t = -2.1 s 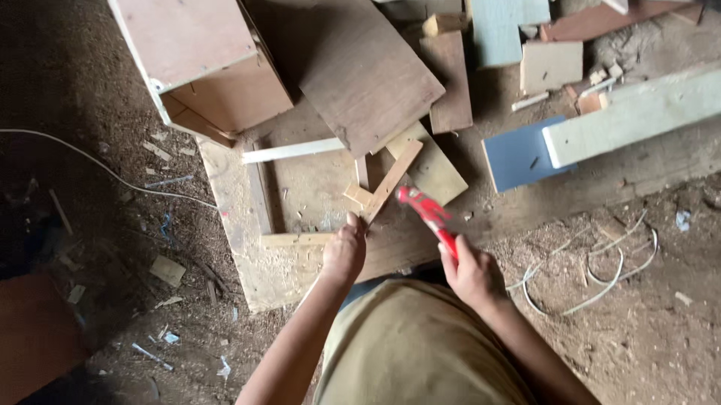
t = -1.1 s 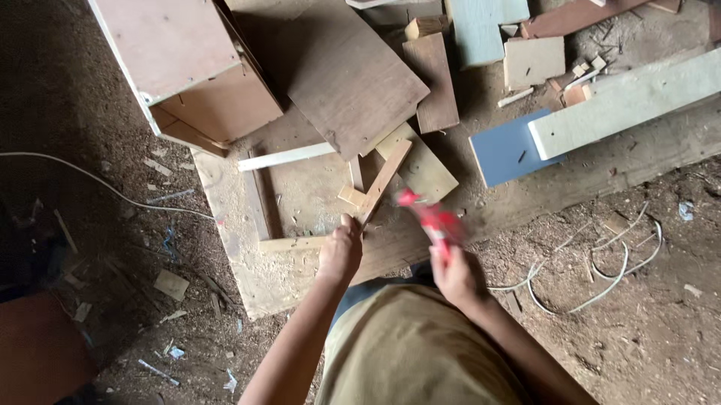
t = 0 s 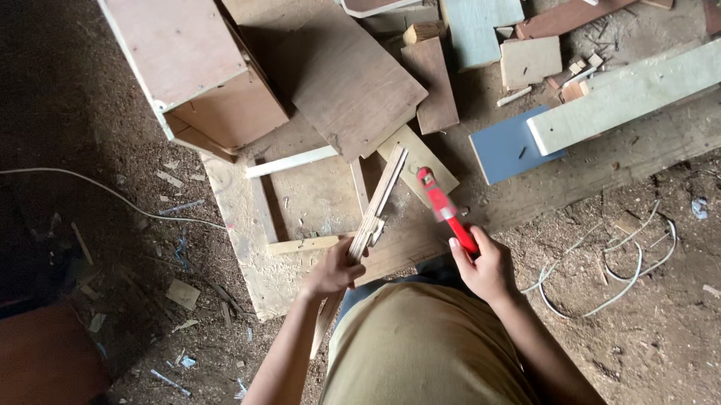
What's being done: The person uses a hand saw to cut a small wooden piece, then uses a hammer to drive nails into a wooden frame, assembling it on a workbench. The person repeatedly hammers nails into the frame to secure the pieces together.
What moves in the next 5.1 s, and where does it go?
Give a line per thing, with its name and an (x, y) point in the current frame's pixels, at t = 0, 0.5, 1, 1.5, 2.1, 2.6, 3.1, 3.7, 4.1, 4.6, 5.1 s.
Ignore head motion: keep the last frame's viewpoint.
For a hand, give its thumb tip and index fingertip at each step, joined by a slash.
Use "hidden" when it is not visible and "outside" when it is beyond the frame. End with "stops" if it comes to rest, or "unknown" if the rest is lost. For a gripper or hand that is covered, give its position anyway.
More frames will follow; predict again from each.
red claw hammer: (452, 219) (413, 238) (387, 261) (402, 279) (363, 281) (346, 279) (325, 274) (340, 280) (342, 271) (354, 256) (360, 242)
long wooden strip with nails: (357, 250) (339, 264) (346, 270) (352, 269) (316, 256) (322, 275) (320, 268) (322, 279) (330, 267) (337, 255) (343, 261)
small wooden block: (375, 231) (356, 251) (366, 253) (375, 254) (339, 239) (349, 245) (349, 250) (348, 257) (355, 243) (356, 241) (361, 252)
left hand: (361, 269)/(361, 242) (346, 279)/(341, 262) (351, 278)/(344, 266) (357, 279)/(356, 266) (315, 269)/(324, 256) (335, 269)/(333, 264) (322, 262)/(322, 258) (328, 269)/(328, 264) (331, 238)/(332, 247) (326, 233)/(324, 238) (332, 242)/(328, 247)
right hand: (454, 242)/(463, 238) (427, 253)/(413, 251) (391, 257)/(398, 252) (388, 248)/(388, 247) (340, 258)/(346, 258) (320, 240)/(326, 244) (273, 223)/(291, 231) (328, 233)/(332, 237) (339, 223)/(344, 230) (356, 208)/(366, 227) (358, 195)/(367, 214)

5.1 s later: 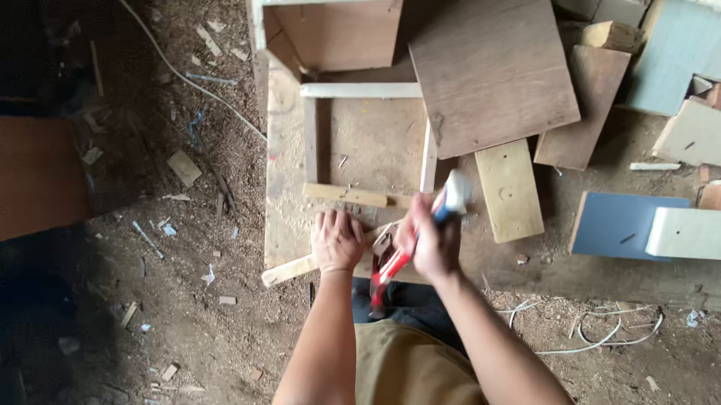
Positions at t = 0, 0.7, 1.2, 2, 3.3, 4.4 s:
red claw hammer: (398, 260) (469, 249) (399, 263) (387, 257) (384, 271) (422, 298)
long wooden strip with nails: (358, 245) (365, 245) (364, 248) (365, 246) (364, 247) (366, 259)
small wooden block: (382, 244) (386, 244) (381, 248) (383, 244) (387, 245) (386, 259)
right hand: (421, 204)/(419, 228) (476, 309)/(488, 297) (395, 210)/(399, 229) (387, 236)/(394, 253) (378, 309)/(401, 308) (471, 355)/(460, 349)

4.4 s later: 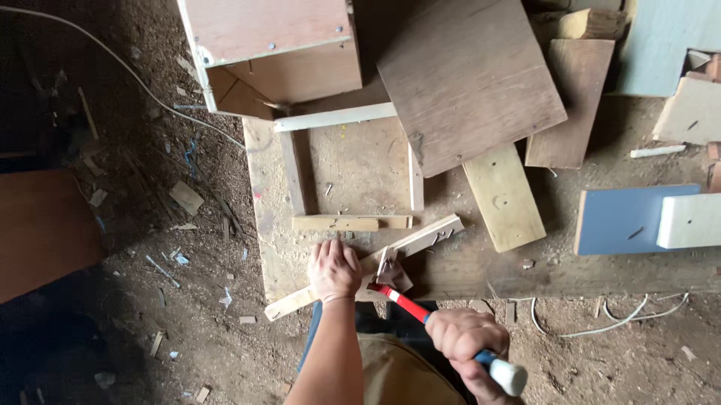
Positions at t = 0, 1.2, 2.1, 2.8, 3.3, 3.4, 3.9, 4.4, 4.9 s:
red claw hammer: (419, 313) (369, 289) (432, 272) (413, 305) (391, 304) (379, 317) (377, 307) (405, 307) (440, 321)
long wooden strip with nails: (365, 268) (345, 257) stops
small wooden block: (385, 266) (389, 242) (413, 243) (400, 219) stops
left hand: (345, 242)/(341, 242) (336, 228)/(333, 235) (341, 235)/(335, 242) (340, 230)/(336, 236) (341, 231)/(335, 238) (341, 232)/(335, 238) (342, 230)/(337, 235) (337, 234)/(332, 238) (335, 232)/(329, 238)
right hand: (474, 371)/(464, 360) (345, 221)/(354, 238) (450, 258)/(453, 277) (391, 252)/(399, 263) (357, 303)/(377, 301) (341, 326)/(370, 313) (323, 352)/(355, 343) (346, 391)/(382, 366) (442, 385)/(457, 367)

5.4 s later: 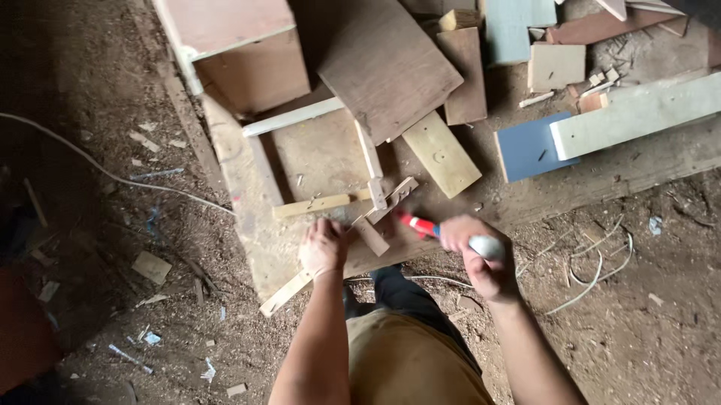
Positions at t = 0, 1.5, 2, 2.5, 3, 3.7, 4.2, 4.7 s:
red claw hammer: (435, 230) (387, 250) (378, 248) (381, 240) (393, 232) (396, 224) (395, 230) (373, 210)
left hand: (331, 219)/(328, 226) (336, 222)/(330, 216) (333, 226)/(324, 217) (332, 219)/(313, 216) (333, 221)/(313, 214) (340, 221)/(324, 216) stops
right hand: (477, 260)/(462, 253) (380, 280)/(390, 254) (378, 274)/(386, 244) (390, 270)/(394, 243) (403, 256)/(394, 231) (408, 246)/(397, 211) (422, 269)/(409, 251) (384, 253)/(399, 254)

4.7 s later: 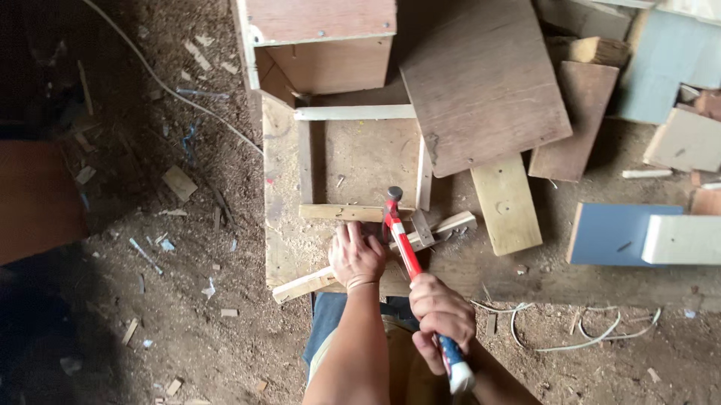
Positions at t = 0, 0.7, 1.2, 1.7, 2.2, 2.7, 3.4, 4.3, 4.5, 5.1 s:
red claw hammer: (415, 270) (426, 286) (414, 289) (445, 319) (424, 314) (415, 292) (402, 303) (437, 326) (453, 327) (421, 343)
long wooden strip with nails: (374, 256) (371, 259) (365, 267) (345, 256) (350, 257) (345, 250) (348, 257) (342, 258) (343, 261) (349, 260)
left hand: (372, 237)/(358, 224) (372, 230)/(356, 226) (377, 256)/(361, 238) (349, 254)/(357, 244) (359, 232)/(353, 221) (370, 245)/(368, 228) (374, 249)/(368, 243) (369, 266)/(359, 236) (356, 270)/(363, 251) (346, 262)/(355, 248)
right hand: (414, 335)/(430, 335) (425, 341)/(437, 312) (409, 325)/(418, 307) (433, 348)/(441, 337) (428, 336)/(440, 310) (424, 314)/(431, 289) (421, 322)/(432, 300) (437, 363)/(455, 352) (435, 362)/(444, 342) (422, 370)/(427, 359)

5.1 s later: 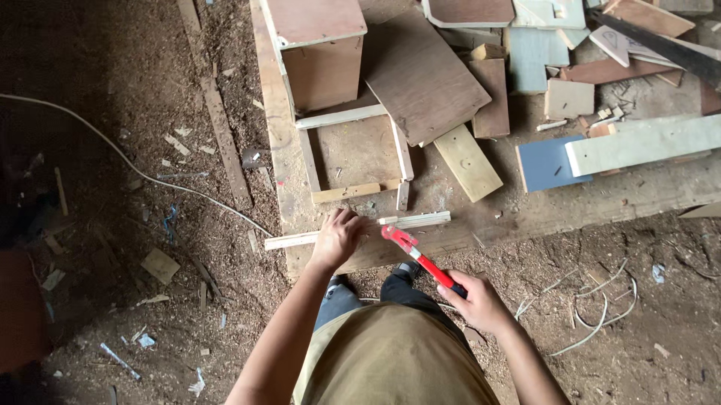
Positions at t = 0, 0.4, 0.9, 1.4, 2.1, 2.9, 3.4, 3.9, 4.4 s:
red claw hammer: (433, 269) (439, 270) (438, 279) (428, 290) (428, 285) (433, 247) (428, 256) (420, 268) (419, 269)
long wooden strip with nails: (358, 231) (353, 232) (347, 239) (349, 234) (350, 230) (349, 222) (344, 218) (323, 232) (316, 218)
left hand: (357, 232)/(361, 220) (362, 240)/(364, 228) (352, 211)/(347, 221) (362, 219)/(356, 199) (360, 212)/(356, 196) (328, 209)/(320, 202) (346, 212)/(341, 224) (314, 204)/(305, 202) (308, 178)/(305, 188)
right hand: (439, 288)/(441, 284) (446, 287)/(447, 282) (443, 289)/(443, 272) (438, 299)/(431, 281) (441, 294)/(432, 276) (445, 255)/(446, 244) (440, 269)/(441, 254) (439, 280)/(438, 268) (436, 285)/(433, 278)

